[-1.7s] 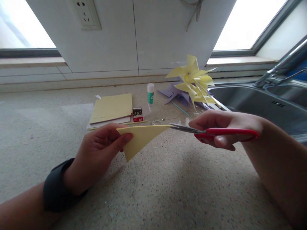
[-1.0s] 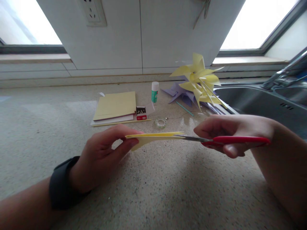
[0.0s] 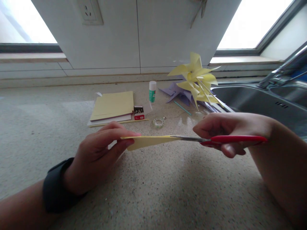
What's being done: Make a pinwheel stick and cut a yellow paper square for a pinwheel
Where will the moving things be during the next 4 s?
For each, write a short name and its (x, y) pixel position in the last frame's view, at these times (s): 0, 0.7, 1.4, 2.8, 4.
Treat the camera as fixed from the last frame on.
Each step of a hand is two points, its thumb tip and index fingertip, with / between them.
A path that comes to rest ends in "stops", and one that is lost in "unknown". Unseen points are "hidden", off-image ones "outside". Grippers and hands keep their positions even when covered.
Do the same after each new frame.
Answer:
red-handled scissors: (214, 140) (213, 141) (212, 139) (208, 143) (205, 150)
folded yellow paper triangle: (146, 141) (149, 141) (149, 142) (151, 145) (155, 149)
left hand: (128, 141)/(138, 136) (129, 143)/(140, 138) (129, 144)/(141, 140) (130, 144)/(141, 140) (136, 150)/(145, 144)
right hand: (227, 160)/(221, 146) (228, 161)/(218, 146) (229, 160)/(216, 148) (225, 166)/(215, 149) (213, 173)/(213, 152)

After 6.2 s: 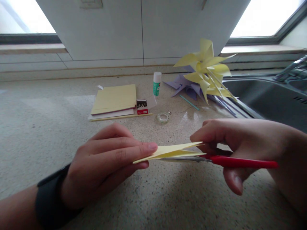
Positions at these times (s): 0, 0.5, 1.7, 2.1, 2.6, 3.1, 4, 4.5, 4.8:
red-handled scissors: (217, 160) (215, 160) (216, 148) (204, 118) (188, 114) (190, 117) (207, 122) (240, 133) (240, 133)
folded yellow paper triangle: (168, 151) (168, 151) (163, 146) (153, 137) (145, 147) (144, 145) (151, 140) (168, 149) (160, 150)
left hand: (146, 158)/(160, 151) (149, 160)/(157, 150) (142, 152)/(154, 142) (134, 134)/(144, 128) (141, 127)/(147, 123) (140, 128)/(146, 121) (149, 138)/(147, 138) (156, 150)/(154, 151) (155, 150)/(152, 151)
right hand: (242, 210)/(219, 162) (237, 209)/(218, 165) (233, 183)/(224, 149) (200, 132)/(209, 125) (189, 117)/(198, 121) (192, 120)/(205, 127) (159, 127)/(162, 126) (157, 153)/(159, 156) (156, 148)/(159, 152)

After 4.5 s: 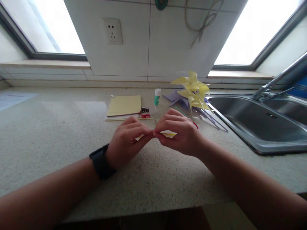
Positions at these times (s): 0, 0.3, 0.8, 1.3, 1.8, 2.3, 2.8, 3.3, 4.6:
red-handled scissors: (195, 125) (195, 125) (195, 125) (195, 125) (195, 125) hidden hidden hidden (179, 115)
folded yellow paper triangle: (162, 135) (158, 136) (168, 128) (162, 126) (159, 127) (152, 129) (156, 141) stops
left hand: (155, 136)/(154, 136) (155, 136)/(153, 137) (150, 129)/(148, 129) (146, 124)/(144, 127) (145, 121)/(146, 119) (152, 136)/(156, 126) (155, 138)/(155, 133) (156, 140)/(157, 139) (150, 137)/(152, 140)
right hand: (156, 135)/(157, 137) (156, 134)/(157, 136) (170, 117)/(172, 120) (167, 119)/(167, 120) (165, 122)/(166, 122) (160, 133)/(158, 132) (161, 135)/(159, 131) (159, 135)/(162, 137) (178, 122)/(180, 120)

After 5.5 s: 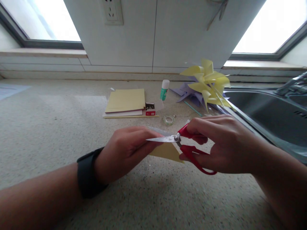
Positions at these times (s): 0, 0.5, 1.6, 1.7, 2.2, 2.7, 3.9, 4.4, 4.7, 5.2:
red-handled scissors: (184, 142) (184, 143) (185, 143) (185, 143) (185, 143) (185, 143) (191, 127) (192, 119) stops
folded yellow paper triangle: (165, 151) (165, 153) (165, 154) (165, 154) (165, 154) (165, 158) (165, 153) (170, 145) (174, 149) (176, 152)
left hand: (159, 144)/(166, 143) (156, 144)/(164, 144) (157, 144)/(165, 144) (156, 144)/(164, 144) (157, 143)/(164, 144) (158, 146)/(167, 145) (159, 143)/(163, 143) (160, 148)/(170, 142) (162, 149)/(174, 143) (160, 149)/(173, 146)
right hand: (183, 150)/(188, 142) (183, 150)/(186, 143) (185, 151)/(188, 143) (185, 152)/(188, 143) (186, 150)/(189, 143) (186, 152)/(190, 143) (186, 139)/(204, 136) (192, 123)/(203, 126) (194, 122)/(206, 127) (193, 122)/(207, 128)

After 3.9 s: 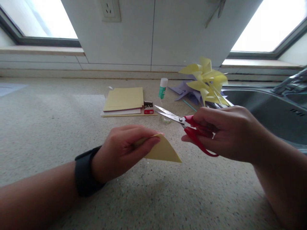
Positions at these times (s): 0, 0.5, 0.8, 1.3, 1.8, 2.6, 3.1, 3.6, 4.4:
red-handled scissors: (188, 125) (190, 118) (192, 117) (193, 118) (192, 120) (196, 132) stops
folded yellow paper triangle: (162, 150) (167, 142) (171, 146) (172, 149) (168, 142) (156, 130) (154, 129) (153, 124) (166, 119)
left hand: (156, 141)/(161, 140) (157, 145)/(167, 139) (159, 146)/(171, 140) (157, 146)/(170, 143) (157, 141)/(162, 143) (151, 121)/(161, 121) (149, 117)/(157, 115) (149, 118)/(158, 115) (151, 120)/(148, 133)
right hand: (184, 136)/(201, 134) (190, 121)/(200, 124) (192, 120)/(204, 125) (191, 120)/(205, 126) (192, 122)/(206, 130) (165, 145)/(162, 129) (161, 145)/(163, 126) (166, 136)/(166, 124) (177, 109)/(180, 117)

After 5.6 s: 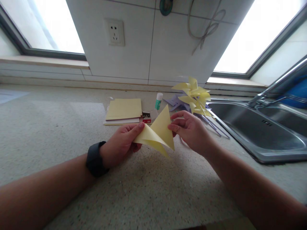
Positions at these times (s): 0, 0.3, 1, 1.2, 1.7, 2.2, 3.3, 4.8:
folded yellow paper triangle: (157, 132) (153, 130) (159, 123) (160, 123) (161, 126) (161, 133) (162, 142) (157, 144)
left hand: (146, 123)/(147, 135) (143, 121)/(147, 127) (143, 123)/(144, 128) (144, 124)/(145, 130) (156, 146)/(154, 123) (149, 137)/(152, 138) (156, 160)/(154, 153) (154, 155)/(155, 144)
right hand: (168, 124)/(173, 119) (165, 127)/(165, 125) (170, 129)/(171, 123) (172, 127)/(172, 122) (172, 127)/(172, 121) (170, 128)/(170, 122) (169, 134)/(167, 130) (163, 148)/(163, 141)

